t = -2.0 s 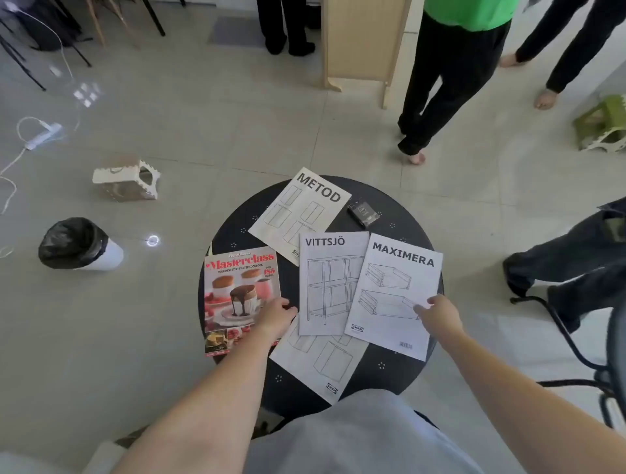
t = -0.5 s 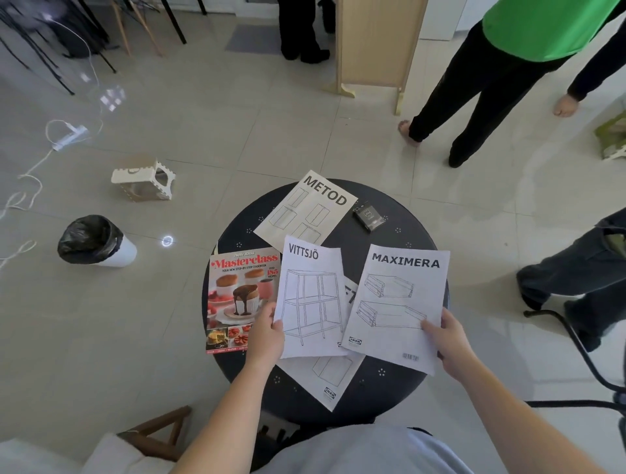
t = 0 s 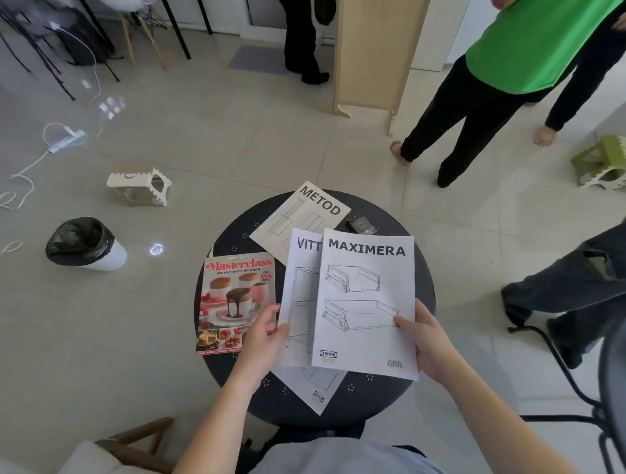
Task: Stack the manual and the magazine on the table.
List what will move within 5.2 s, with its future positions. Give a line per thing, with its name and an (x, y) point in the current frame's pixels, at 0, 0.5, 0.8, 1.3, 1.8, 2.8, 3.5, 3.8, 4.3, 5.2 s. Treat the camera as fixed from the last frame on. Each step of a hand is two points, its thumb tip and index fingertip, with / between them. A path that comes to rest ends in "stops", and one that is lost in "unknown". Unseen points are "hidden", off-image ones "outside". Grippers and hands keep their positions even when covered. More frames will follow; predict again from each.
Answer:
white MAXIMERA manual: (366, 304) (352, 310) (346, 320) (361, 327) (385, 328) (363, 320) (341, 316) (345, 304) (364, 281) (361, 271)
METOD manual: (315, 381) (315, 381) (315, 381) (315, 381) (316, 337) (292, 298) hidden hidden hidden hidden
left hand: (287, 325)/(286, 306) (304, 328)/(306, 316) (296, 314)/(310, 317) (312, 314)/(318, 318) (302, 339)/(293, 316) (288, 302)/(294, 296) (302, 294)/(313, 307) (307, 283)/(315, 290) (291, 240)/(289, 237) (266, 221)/(269, 220)
right hand: (395, 321)/(390, 302) (378, 319)/(390, 304) (374, 330)/(378, 313) (388, 334)/(388, 316) (410, 337)/(413, 316) (385, 332)/(391, 316) (366, 316)/(368, 304) (370, 307)/(374, 292) (387, 279)/(387, 268) (382, 270)/(383, 259)

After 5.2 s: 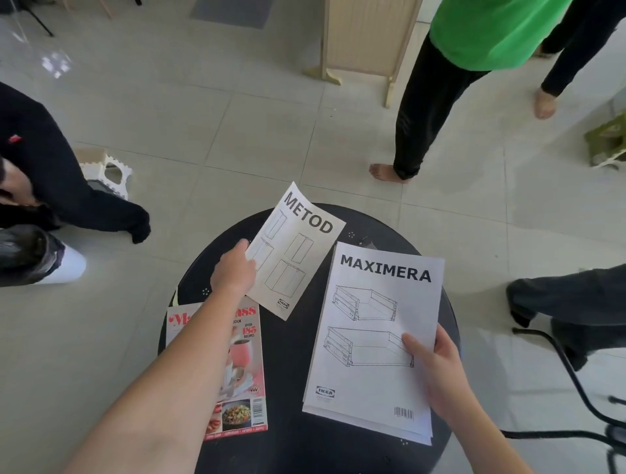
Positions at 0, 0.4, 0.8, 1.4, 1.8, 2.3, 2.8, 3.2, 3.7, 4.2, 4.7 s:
white MAXIMERA manual: (377, 337) (365, 343) (359, 371) (365, 430) (345, 445) (312, 433) (318, 417) (326, 408) (327, 406) (341, 406) (345, 411)
METOD manual: (291, 250) (254, 257) (267, 327) (288, 369) (281, 358) hidden hidden hidden hidden hidden hidden
Masterclass baking magazine: (220, 369) (220, 369) (220, 369) (220, 369) (220, 369) (220, 369) (220, 369) (219, 367) (223, 369) (229, 375) (247, 401)
left hand: (246, 259)/(249, 257) (214, 291)/(220, 270) (233, 387)/(235, 348) (281, 464)/(280, 420) (269, 458)/(297, 440) (266, 423)/(263, 388) (216, 378)/(211, 370) (196, 376)/(162, 376) (203, 385)/(174, 379) (199, 370)/(200, 358) (239, 406)/(250, 393)
right hand: (404, 337)/(405, 322) (393, 350)/(395, 332) (391, 385)/(396, 361) (406, 438)/(412, 396) (389, 451)/(392, 405) (345, 439)/(346, 408) (350, 427)/(352, 404) (355, 419)/(357, 397) (355, 417)/(357, 396) (369, 420)/(373, 397) (377, 440)/(379, 404)

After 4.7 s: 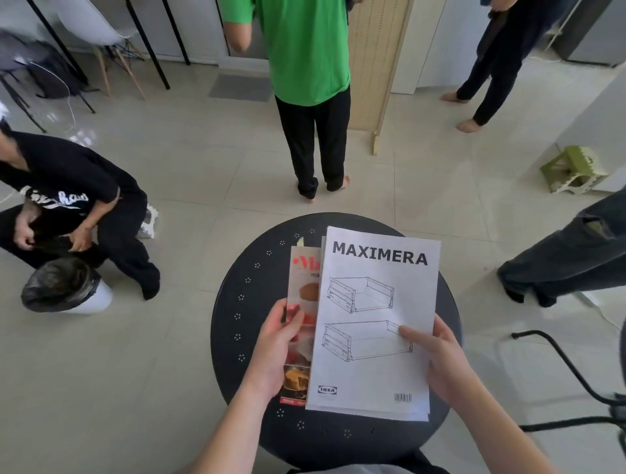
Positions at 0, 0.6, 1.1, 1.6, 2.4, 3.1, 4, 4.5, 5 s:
white MAXIMERA manual: (375, 321) (371, 325) (358, 320) (359, 333) (356, 337) (354, 337) (329, 337) (296, 314) (289, 319)
Masterclass baking magazine: (301, 324) (317, 290) hidden hidden hidden hidden hidden hidden hidden
left hand: (302, 311)/(307, 307) (342, 331)/(333, 315) (325, 335)/(326, 318) (324, 344)/(323, 323) (323, 345)/(319, 337) (320, 340)/(323, 325) (300, 356)/(297, 338) (261, 332)/(262, 317) (253, 331)/(249, 317)
right hand: (400, 333)/(398, 313) (396, 327)/(413, 300) (381, 333)/(383, 315) (392, 343)/(378, 318) (375, 347)/(368, 334) (361, 345)/(362, 334) (356, 349)/(349, 339) (322, 321)/(316, 312) (315, 325)/(313, 317)

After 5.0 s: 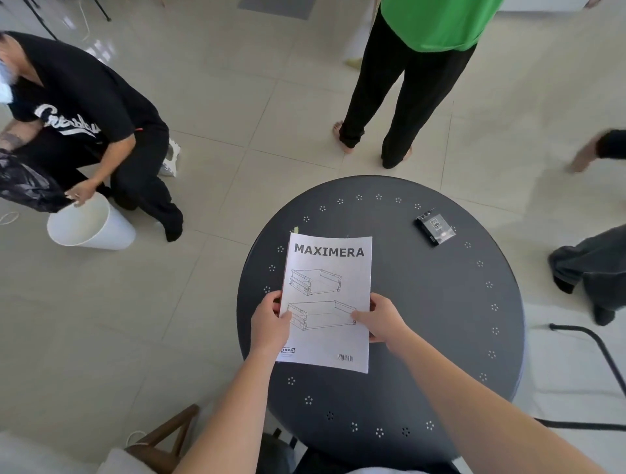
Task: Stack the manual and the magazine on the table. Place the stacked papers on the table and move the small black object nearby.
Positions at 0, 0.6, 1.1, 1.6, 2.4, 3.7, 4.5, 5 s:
small black box: (434, 228) (434, 228) (434, 228) (434, 228) (431, 227) (421, 280) (412, 296) (412, 296)
left hand: (286, 312)/(281, 294) (294, 307)/(287, 289) (291, 308)/(292, 296) (294, 308)/(284, 297) (353, 300)/(343, 274) stops
right hand: (357, 316)/(354, 305) (367, 309)/(370, 304) (373, 312)/(380, 314) (382, 307)/(389, 308) (430, 246)/(437, 220) (415, 289)/(433, 289) (398, 302)/(422, 304) (394, 300)/(423, 303)

